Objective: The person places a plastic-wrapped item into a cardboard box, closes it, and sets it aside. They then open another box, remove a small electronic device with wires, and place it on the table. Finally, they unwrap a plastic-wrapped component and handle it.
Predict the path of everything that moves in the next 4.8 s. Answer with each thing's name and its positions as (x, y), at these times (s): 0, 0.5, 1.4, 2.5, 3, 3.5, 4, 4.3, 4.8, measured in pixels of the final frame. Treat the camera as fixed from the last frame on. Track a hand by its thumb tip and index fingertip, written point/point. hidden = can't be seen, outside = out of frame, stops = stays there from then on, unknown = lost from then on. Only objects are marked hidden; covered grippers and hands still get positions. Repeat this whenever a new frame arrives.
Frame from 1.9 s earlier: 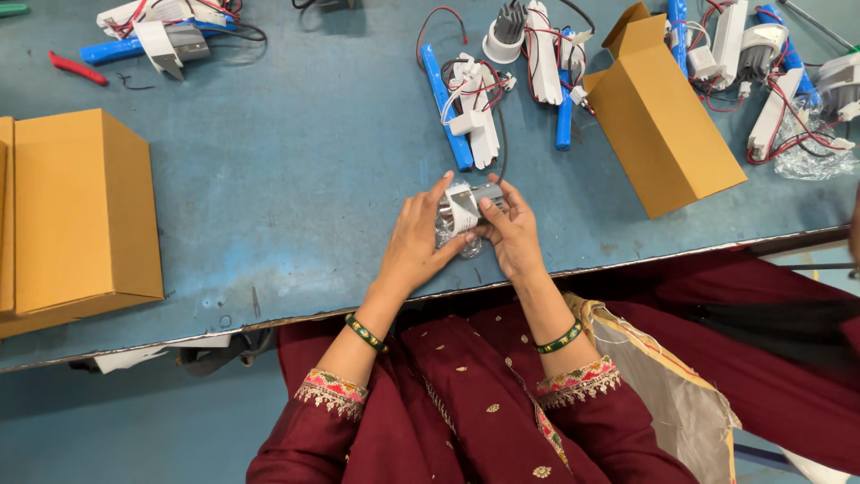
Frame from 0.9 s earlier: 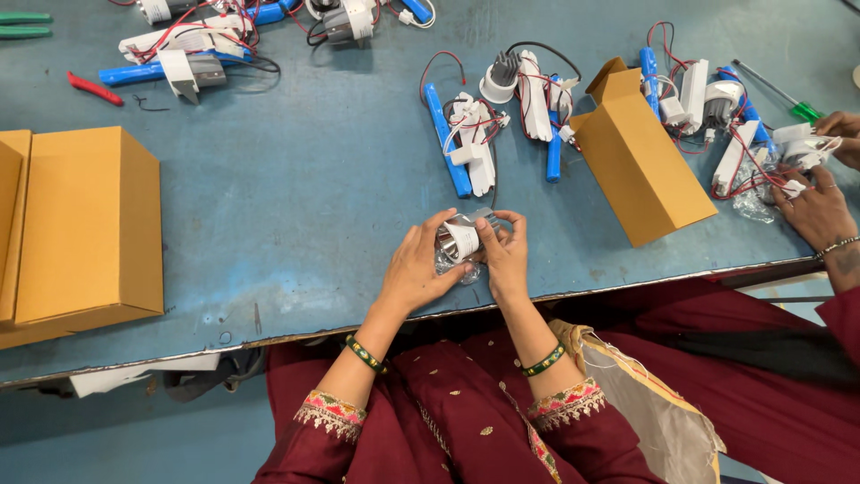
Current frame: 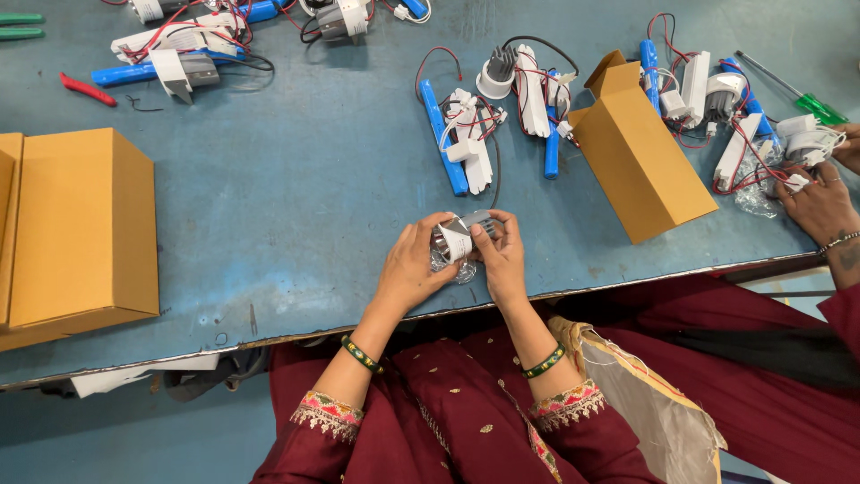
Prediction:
right hand: (477, 227)/(485, 212) (480, 242)/(509, 216) (465, 256)/(478, 245) (475, 253)/(480, 243) stops

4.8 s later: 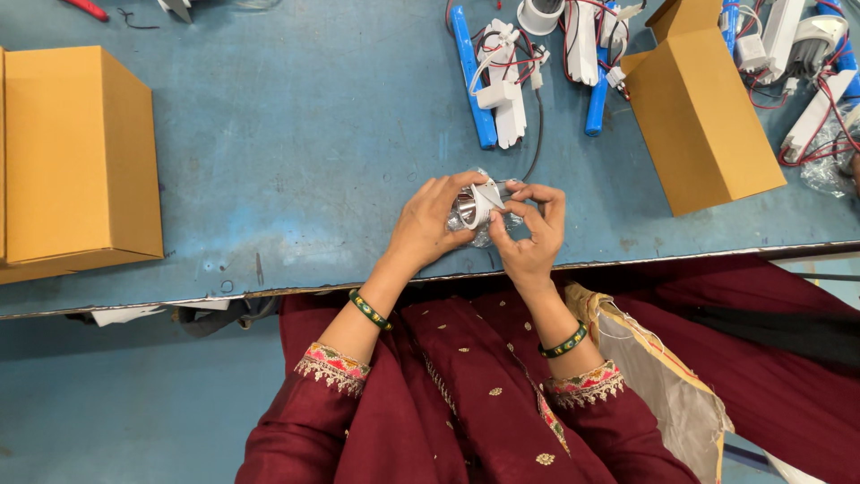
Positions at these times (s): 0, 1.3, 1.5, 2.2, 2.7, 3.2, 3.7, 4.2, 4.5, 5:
left hand: (472, 231)/(479, 177) (474, 230)/(477, 174) (472, 231)/(477, 179) (460, 234)/(471, 191) (460, 232)/(471, 192) (473, 231)/(481, 185) stops
right hand: (493, 213)/(502, 208) (506, 221)/(515, 209) (493, 224)/(506, 211) (472, 231)/(504, 200) (471, 232)/(501, 204) (477, 232)/(488, 214) (485, 221)/(491, 214) stops

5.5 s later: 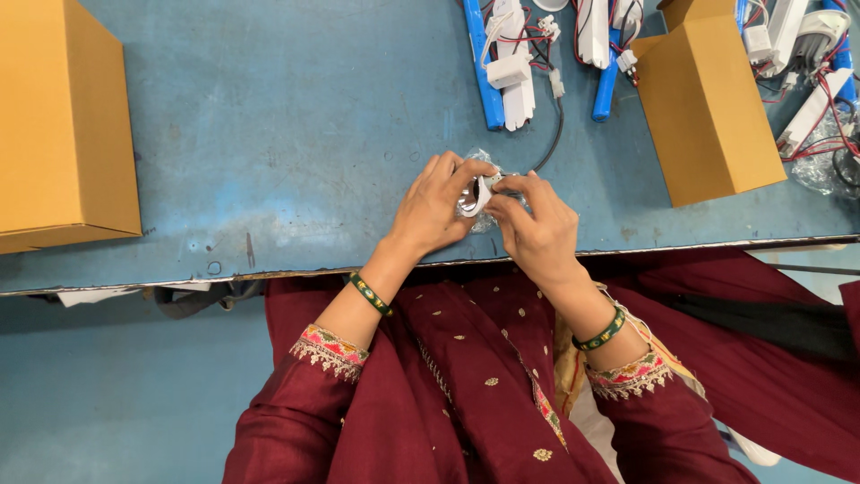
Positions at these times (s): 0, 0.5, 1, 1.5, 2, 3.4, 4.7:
white and grey LED spotlight: (481, 194) (482, 193) (481, 193) (482, 193) (460, 196) (475, 194) (453, 193)
left hand: (476, 210)/(490, 171) (477, 209)/(489, 167) (474, 210)/(486, 169) (476, 209)/(488, 168) (456, 216)/(469, 171) (471, 212)/(481, 169) (450, 212)/(457, 168)
right hand: (491, 205)/(495, 200) (489, 206)/(497, 200) (486, 205)/(493, 200) (490, 205)/(499, 198) (478, 215)/(478, 202) (488, 209)/(487, 204) (464, 198)/(470, 191)

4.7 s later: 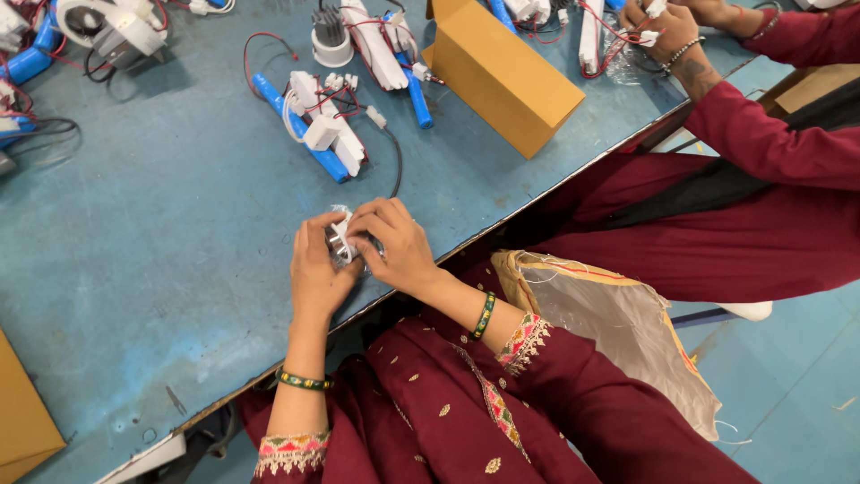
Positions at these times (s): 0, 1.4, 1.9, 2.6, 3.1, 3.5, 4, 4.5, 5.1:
white and grey LED spotlight: (345, 239) (363, 227) (361, 227) (364, 230) (363, 229) (364, 230) (358, 234) (363, 231) (353, 245)
right hand: (355, 239)/(354, 230) (372, 234)/(356, 203) (359, 234)/(356, 203) (366, 231)/(360, 205) (366, 229)/(361, 207) (365, 232)/(360, 207) (358, 238)/(357, 212) (360, 236)/(358, 212) (352, 253)/(350, 220)

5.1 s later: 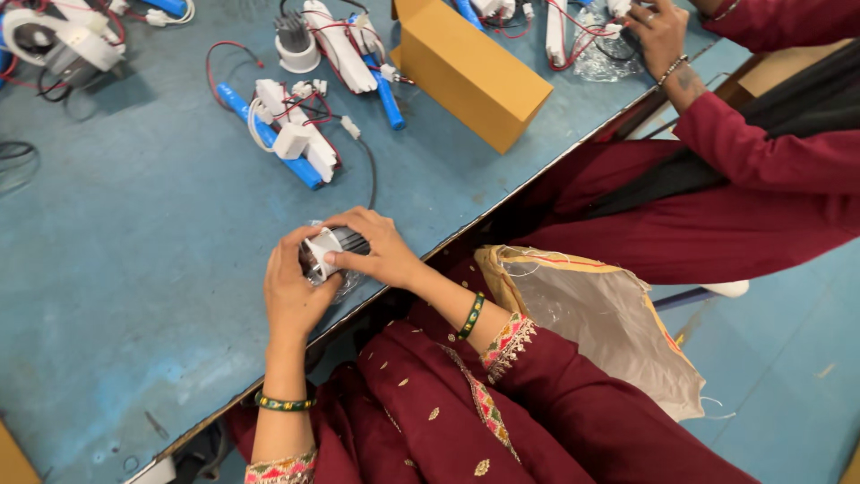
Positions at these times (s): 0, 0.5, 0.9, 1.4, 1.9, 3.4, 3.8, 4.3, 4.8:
white and grey LED spotlight: (332, 251) (330, 255) (332, 251) (339, 243) (341, 226) (335, 217) (335, 218) (338, 222) (339, 225)
left hand: (334, 274)/(313, 230) (334, 276)/(312, 235) (336, 273)/(309, 233) (344, 265)/(313, 216) (356, 253)/(307, 208) stops
right hand: (331, 260)/(327, 227) (329, 266)/(325, 229) (357, 238)/(366, 225) (370, 226)/(377, 224) (368, 227)/(366, 201) (362, 212)/(363, 201) (362, 215)/(362, 202) (365, 222)/(363, 200) (365, 229)/(381, 218)

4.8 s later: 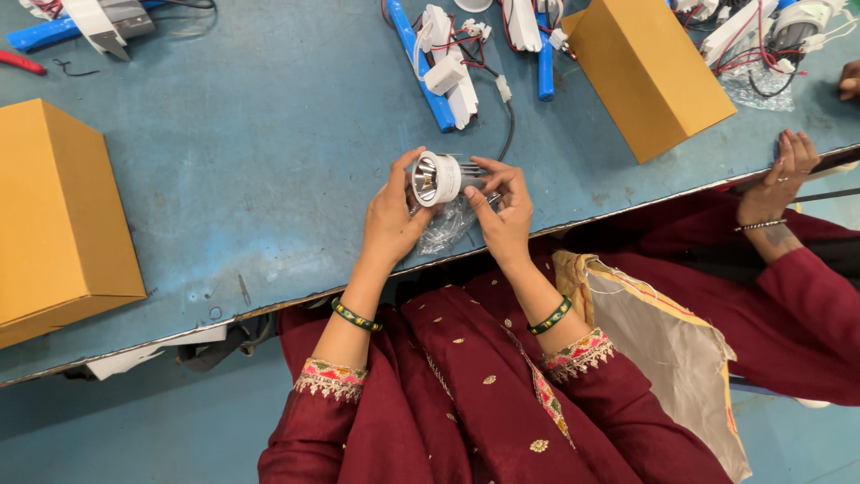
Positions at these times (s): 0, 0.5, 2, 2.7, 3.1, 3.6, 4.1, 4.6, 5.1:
white and grey LED spotlight: (445, 177) (444, 183) (443, 185) (421, 191) (421, 194) (443, 187) (501, 120) (405, 120) (337, 14)
clear plastic bag: (445, 225) (445, 225) (445, 225) (445, 225) (445, 225) (445, 225) (407, 129) (383, 119) (383, 119)
left hand: (443, 208)/(419, 150) (432, 203)/(421, 153) (432, 207)/(418, 155) (415, 216)/(393, 161) (415, 207)/(408, 165) (428, 202)/(425, 157) (392, 88)/(388, 77) (352, 71)/(341, 57) (304, 228)/(284, 217)
right hand: (467, 190)/(486, 186) (468, 192)/(484, 194) (463, 195)/(477, 195) (437, 198)/(451, 171) (426, 203)/(434, 177) (449, 209)/(453, 167) (492, 148)/(508, 119) (410, 136)/(405, 95) (327, 48)/outside

